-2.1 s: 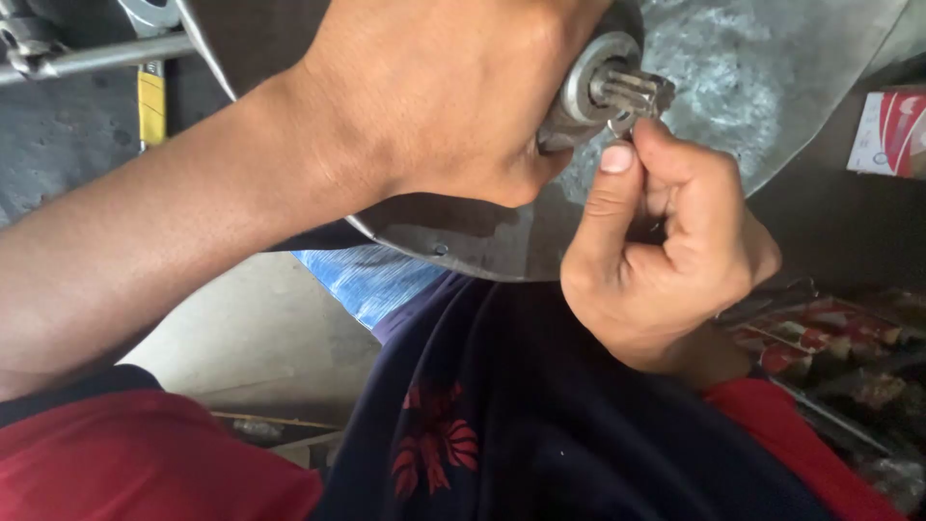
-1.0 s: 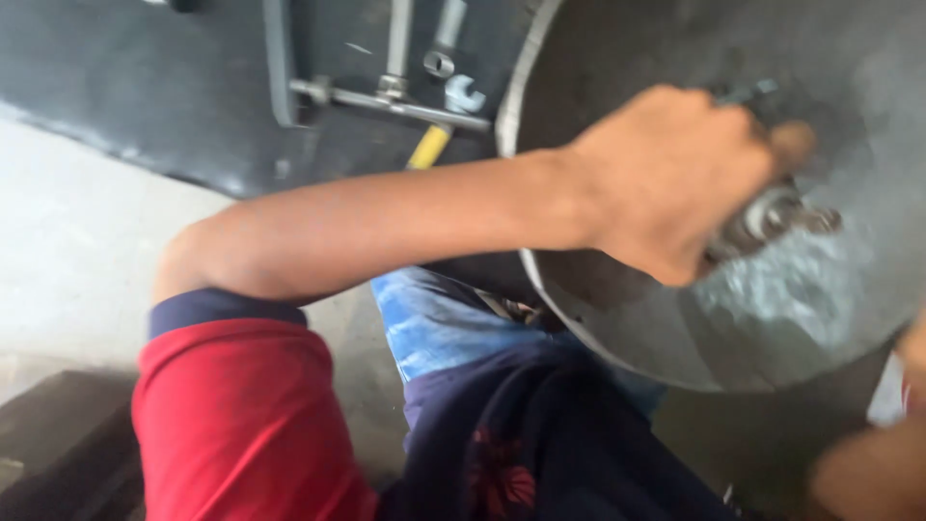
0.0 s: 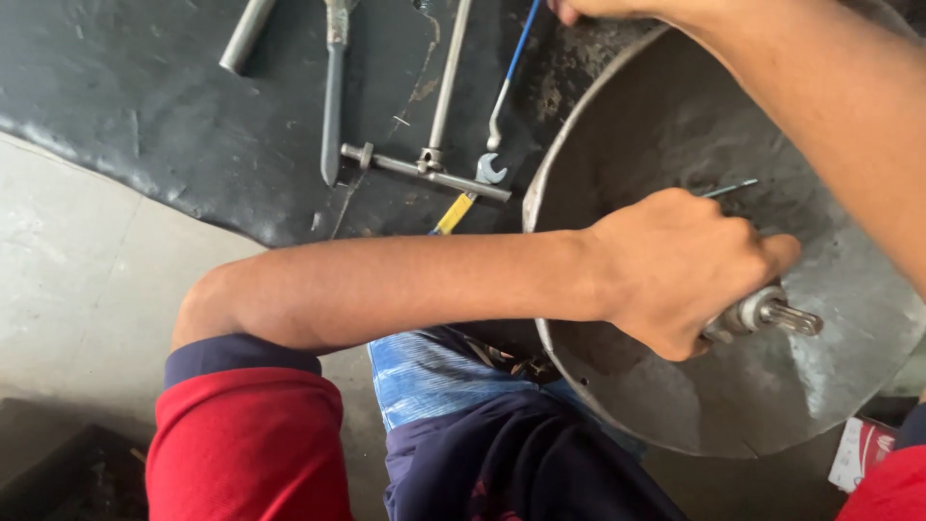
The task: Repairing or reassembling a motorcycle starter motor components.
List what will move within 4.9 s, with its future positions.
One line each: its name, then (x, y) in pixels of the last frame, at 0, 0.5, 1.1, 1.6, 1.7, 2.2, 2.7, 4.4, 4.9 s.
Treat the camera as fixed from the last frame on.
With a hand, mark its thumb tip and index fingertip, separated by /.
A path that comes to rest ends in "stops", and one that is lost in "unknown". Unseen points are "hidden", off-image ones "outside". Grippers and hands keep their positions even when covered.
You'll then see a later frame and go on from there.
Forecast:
starter motor with splined shaft: (750, 311) (728, 301) (737, 321) (733, 327) (735, 338) (732, 317) (736, 312) (747, 316) (753, 321)
ring spanner with blue grip: hidden hidden (680, 354) (661, 357) (655, 363) (687, 390) (670, 381) outside outside
left hand: (689, 328)/(746, 264) (710, 322)/(741, 254) (735, 342)/(765, 276) (734, 334)/(759, 285) (732, 342)/(758, 293) (715, 335)/(773, 282) (724, 332)/(779, 284) (689, 335)/(757, 263) (695, 347)/(763, 271)

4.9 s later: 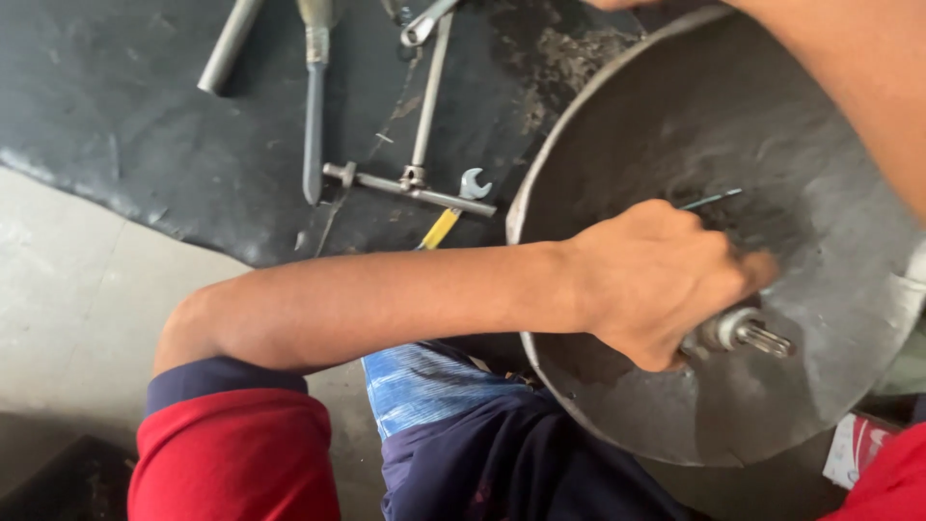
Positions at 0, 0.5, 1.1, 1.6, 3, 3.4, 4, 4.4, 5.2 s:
small silver open-end spanner: hidden hidden (755, 365) (750, 375) (819, 401) (873, 407) (796, 400) (788, 389) (739, 358)
left hand: (672, 355)/(735, 280) (686, 344)/(741, 288) (696, 356)/(755, 306) (687, 357)/(740, 303) (704, 349)/(755, 300) (701, 354)/(766, 298) (693, 351)/(748, 299) (690, 349)/(742, 299) (684, 352)/(738, 283)

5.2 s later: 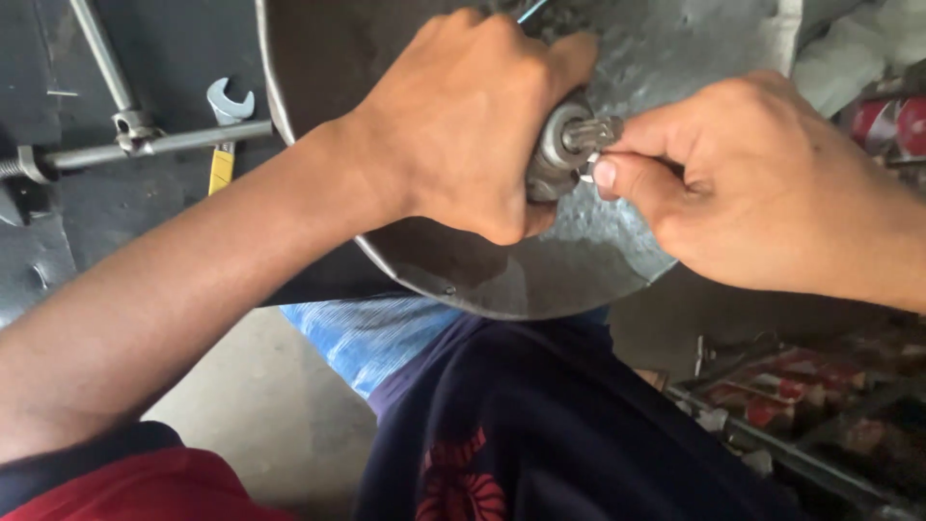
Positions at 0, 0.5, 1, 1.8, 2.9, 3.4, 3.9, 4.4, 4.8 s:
starter motor with splined shaft: (563, 145) (562, 146) (568, 152) (553, 120) (557, 147) (563, 151) (566, 150) (569, 154) (564, 132)
small silver open-end spanner: (593, 168) (594, 163) (594, 152) (593, 136) (647, 194) (616, 174) (609, 175) (607, 174) (612, 150)
left hand: (534, 191)/(548, 77) (522, 190)/(546, 81) (509, 203)/(550, 105) (526, 182)/(538, 83) (542, 187)/(576, 83) (557, 177)/(573, 86) (556, 173)/(579, 69) (547, 182)/(588, 70) (535, 186)/(583, 71)
right hand: (605, 168)/(611, 185) (599, 173)/(625, 187) (606, 183)/(604, 178) (616, 140)/(654, 111) (633, 191)/(645, 171) (620, 175)/(632, 163) (621, 173)/(628, 169) (623, 172)/(630, 169) (616, 171)/(632, 151)

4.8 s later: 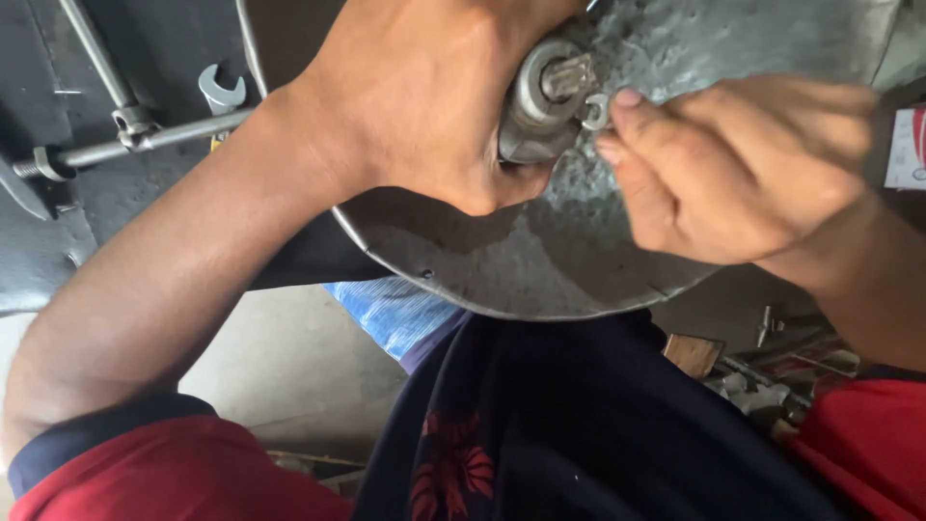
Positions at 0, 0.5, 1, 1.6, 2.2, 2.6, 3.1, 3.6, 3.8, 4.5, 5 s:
starter motor with splined shaft: (547, 95) (553, 110) (560, 110) (568, 106) (556, 97) (539, 119) (536, 117) (529, 133) (534, 132) (533, 121) (528, 120)
small silver open-end spanner: (602, 114) (693, 198) (645, 186) (615, 120) (600, 109) (633, 134) (678, 169) (581, 168) (582, 168) (571, 152) (575, 147)
left hand: (520, 159)/(563, 20) (530, 156)/(563, 16) (553, 144)/(554, 8) (562, 129)/outside (534, 148)/(559, 24) (527, 164)/(561, 40) (522, 168)/(554, 27) (531, 173)/(554, 52) (529, 176)/(552, 55) (521, 174)/(537, 38) (514, 176)/(544, 42)
right hand: (607, 138)/(626, 113) (638, 144)/(658, 126) (611, 132)/(630, 130) (618, 124)/(636, 153) (635, 100)/(644, 95) (587, 145)/(607, 139) (663, 193)/(670, 181) (601, 198)/(596, 170) (594, 187)/(595, 168) (621, 153)/(621, 164) (618, 159)/(635, 162)

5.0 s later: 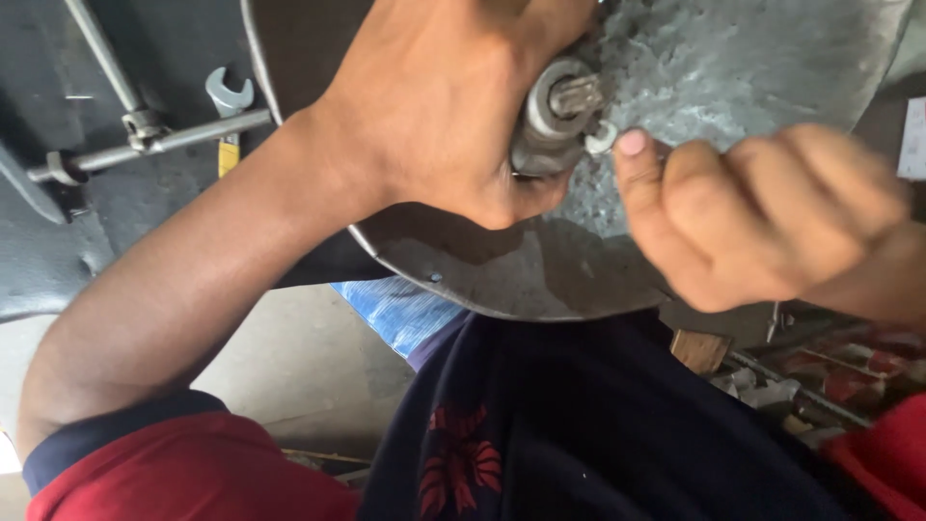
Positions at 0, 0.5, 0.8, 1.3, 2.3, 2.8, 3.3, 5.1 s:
starter motor with splined shaft: (557, 113) (591, 121) (605, 104) (597, 108) (597, 113) (605, 116) (598, 136) (570, 124)
small silver open-end spanner: (606, 139) (702, 188) (678, 168) (663, 115) (670, 108) (714, 151) (704, 163) (636, 144)
left hand: (542, 171)/(575, 31) (582, 152)/(581, 28) (621, 132)/outside (623, 120)/(595, 31) (630, 131)/(587, 26) (621, 136)/(591, 11) (595, 154)/(632, 29) (550, 170)/(590, 58)
right hand: (653, 150)/(671, 153) (650, 161)/(668, 134) (660, 132)/(673, 110) (657, 112)/(672, 101) (677, 119)/(683, 120) (680, 119)/(678, 140) (660, 142)/(671, 121) (650, 157)/(665, 149)

